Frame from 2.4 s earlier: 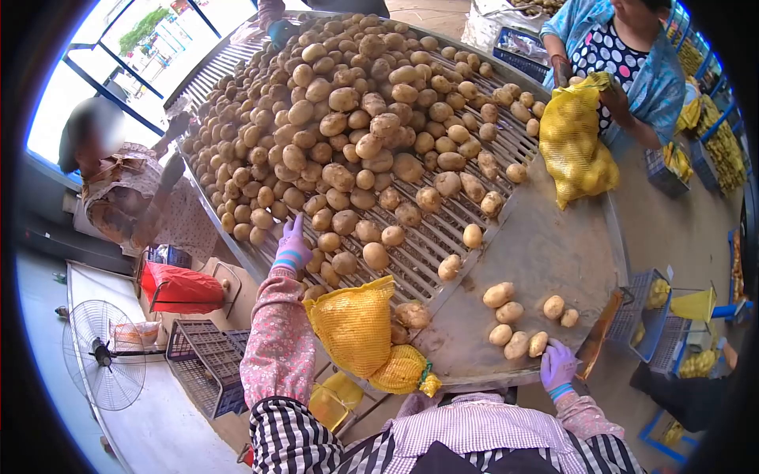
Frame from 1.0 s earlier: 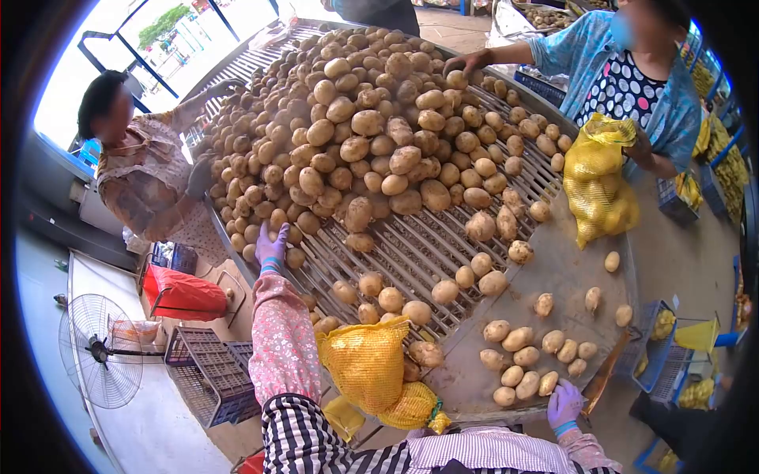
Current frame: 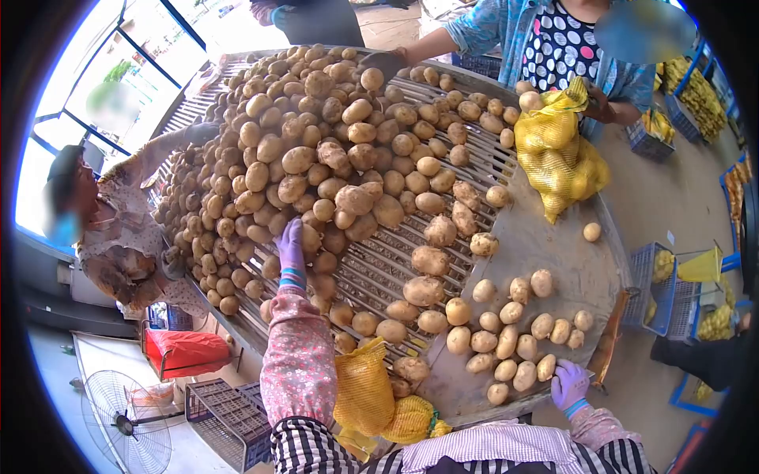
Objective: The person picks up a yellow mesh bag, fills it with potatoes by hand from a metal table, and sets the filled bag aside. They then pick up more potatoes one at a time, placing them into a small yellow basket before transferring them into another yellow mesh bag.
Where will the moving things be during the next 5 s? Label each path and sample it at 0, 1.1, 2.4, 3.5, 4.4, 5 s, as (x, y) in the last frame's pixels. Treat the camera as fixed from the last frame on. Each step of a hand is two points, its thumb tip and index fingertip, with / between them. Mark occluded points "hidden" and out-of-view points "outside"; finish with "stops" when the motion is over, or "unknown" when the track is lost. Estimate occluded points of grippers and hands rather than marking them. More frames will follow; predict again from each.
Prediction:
large oval potato: hidden hidden (463, 385) (452, 421) (416, 407) (483, 436)
oval potato: hidden hidden hidden (437, 393) (396, 381) (457, 419)
handful of potatoes: hidden hidden hidden (414, 290) (425, 343) (484, 412)
left hand: (296, 222)/(293, 216) (517, 286)/(507, 240) (455, 391)/(458, 372) (414, 402)/(438, 391) (370, 392)/(406, 364) (429, 432)/(457, 402)
right hand: (554, 379)/(557, 370) (555, 381)/(559, 376) (478, 372)/(470, 347) (410, 300)/(401, 279) (413, 332)/(399, 314) (475, 418)/(466, 382)

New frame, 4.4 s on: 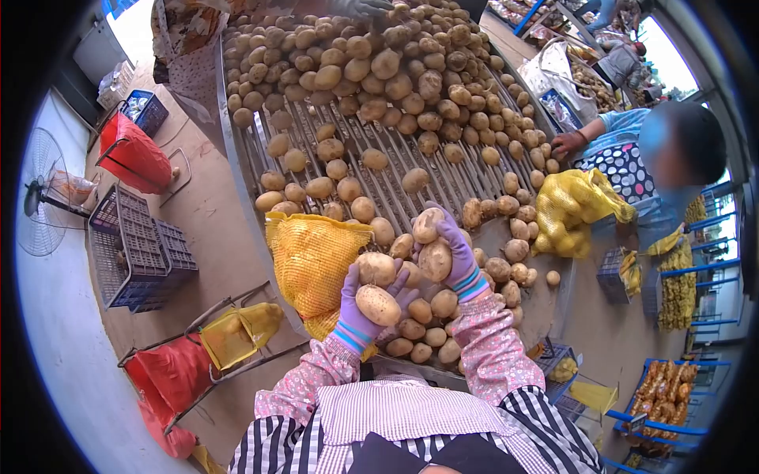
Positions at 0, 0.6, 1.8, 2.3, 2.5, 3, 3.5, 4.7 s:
large oval potato: (377, 305) (425, 365) hidden hidden hidden hidden hidden hidden
oval potato: (376, 269) (416, 332) hidden hidden hidden hidden hidden hidden
handful of potatoes: (433, 245) (450, 333) hidden hidden hidden hidden hidden hidden
pale potato: hidden hidden hidden hidden (405, 214) (384, 264) (379, 279) (342, 330)
left hand: (348, 265)/(393, 260) (385, 332)/(425, 316) (211, 349)/(223, 342) (273, 306)/(300, 304) (346, 292)/(371, 292) (368, 250)/(386, 249) (368, 256)/(380, 257) (335, 297)/(359, 281)
right hand: (438, 227)/(423, 212) (446, 332)/(451, 296) (315, 382)/(320, 354) (394, 310)/(408, 288) (385, 233)/(399, 207) (394, 257)/(389, 232) (431, 229)/(438, 222) (353, 218)/(327, 204)

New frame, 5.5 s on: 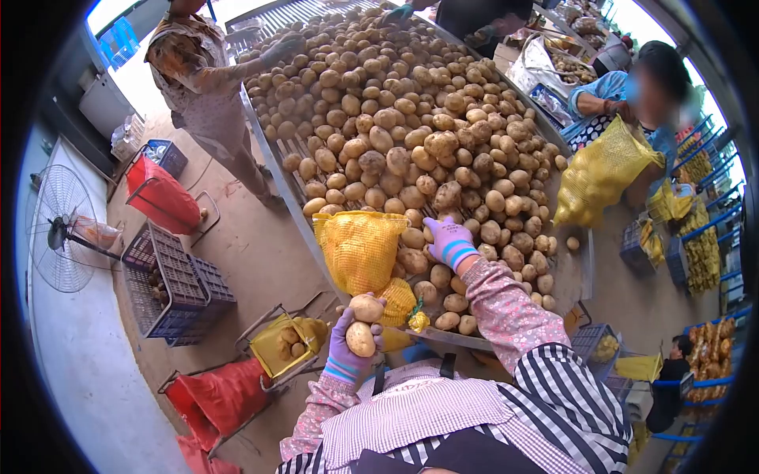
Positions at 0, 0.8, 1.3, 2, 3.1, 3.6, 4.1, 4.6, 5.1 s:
pale potato: (361, 339) (279, 357) hidden hidden hidden hidden hidden hidden hidden
oval potato: (366, 308) (289, 342) hidden hidden hidden hidden hidden hidden hidden
small pale potato: hidden hidden hidden (495, 204) (462, 299) (474, 295) (465, 302) (444, 322) (446, 325)
large round potato: hidden hidden hidden hidden (460, 268) (473, 266) (461, 275) (436, 292) (442, 295)
left hand: (344, 310)/(366, 297) (262, 363)/(271, 356) (280, 361)/(292, 350) (454, 262)/(465, 262) (445, 266)/(463, 261) (458, 261)/(479, 263) (446, 271)/(469, 270) (419, 292)/(439, 284) (423, 293)/(446, 287)
right hand: (431, 248)/(428, 219) (290, 332)/(291, 332) (395, 315)/(390, 320) (490, 217)/(494, 197) (506, 176)/(514, 166) (499, 229)/(500, 210) (483, 193)/(481, 185) (494, 220)/(489, 196) (472, 187)/(467, 192)

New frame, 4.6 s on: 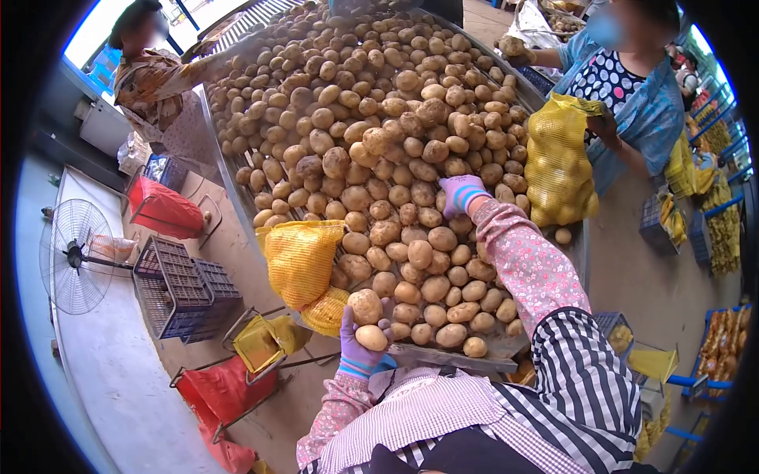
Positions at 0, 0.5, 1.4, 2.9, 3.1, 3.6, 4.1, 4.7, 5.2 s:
handful of potatoes: (446, 199) (423, 200) (420, 230) hidden hidden hidden hidden hidden hidden
round potato: hidden hidden hidden hidden hidden (401, 316) (399, 343) (392, 351) (389, 361)
oval potato: hidden hidden hidden hidden hidden hidden (443, 241) (396, 322) (391, 329)
left hand: (343, 307)/(372, 297) (348, 309)/(379, 300) (331, 302)/(367, 291) (289, 325)/(316, 322) (353, 325)/(381, 322) (382, 311)/(398, 309) (388, 322)/(403, 316) (381, 327)/(400, 320) (371, 334)/(399, 325)
right hand: (448, 217)/(446, 188) (408, 185)/(414, 187) (431, 220)/(412, 219) (433, 337)/(440, 326) (436, 306)/(445, 286) (406, 323)/(410, 291) (437, 249)/(447, 229) (482, 264)/(483, 244) (418, 279)/(412, 256)

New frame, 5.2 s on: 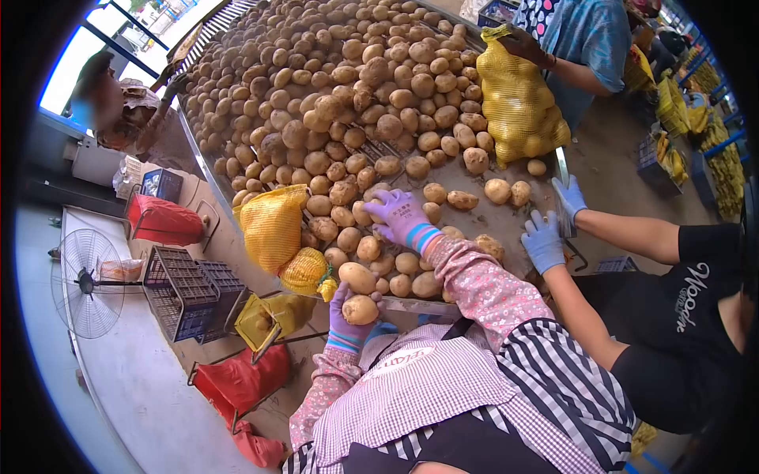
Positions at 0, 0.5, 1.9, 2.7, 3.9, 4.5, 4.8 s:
round potato: (359, 310) (334, 335) (296, 349) hidden hidden hidden hidden
oval potato: (357, 277) (326, 306) (282, 325) hidden hidden hidden hidden
brown potato: hidden (426, 252) (281, 321) hidden hidden hidden hidden
round yellowish potato: hidden hidden hidden hidden (297, 298) (230, 391) (209, 404)
left hand: (336, 283)/(366, 273) (308, 312)/(337, 297) (272, 340)/(283, 318) (247, 339)/(253, 332) (282, 319)/(294, 302) (225, 396)/(228, 386) (206, 408)/(207, 400)
right hand: (381, 225)/(371, 203) (418, 255)/(414, 240) (278, 329)/(280, 310) (259, 327)/(261, 317) (295, 308)/(293, 286) (256, 363)/(244, 344) (260, 353)/(253, 334)

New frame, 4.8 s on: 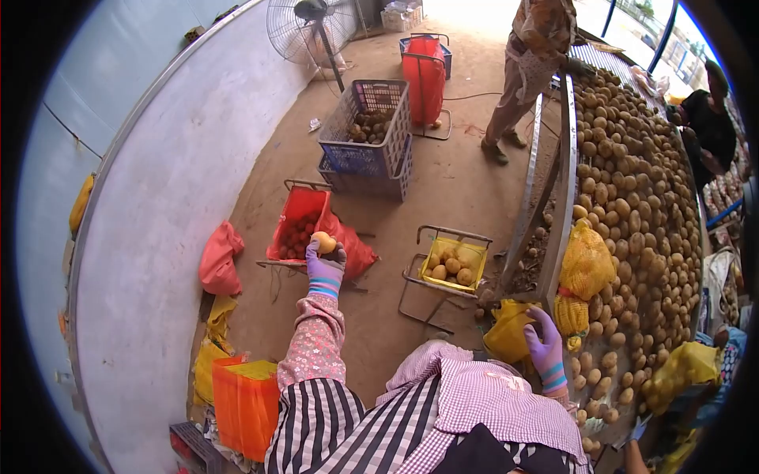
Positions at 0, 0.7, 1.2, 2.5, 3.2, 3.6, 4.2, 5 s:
round yellowish potato: (323, 243) (380, 142) hidden hidden hidden hidden hidden hidden
left hand: (314, 240)/(324, 237) (373, 158)/(377, 157) (417, 254)/(418, 260) (426, 305)/(424, 304) (384, 279)/(384, 281) (393, 259)/(394, 261) (429, 270)/(417, 269) (425, 267)/(415, 268)
right hand: (526, 329)/(533, 310) (548, 342)/(554, 327) (569, 385)/(575, 377) (620, 364)/(629, 352) (484, 323)/(487, 312) (439, 307)/(437, 303) (399, 277)/(392, 280) (387, 303)/(389, 317)

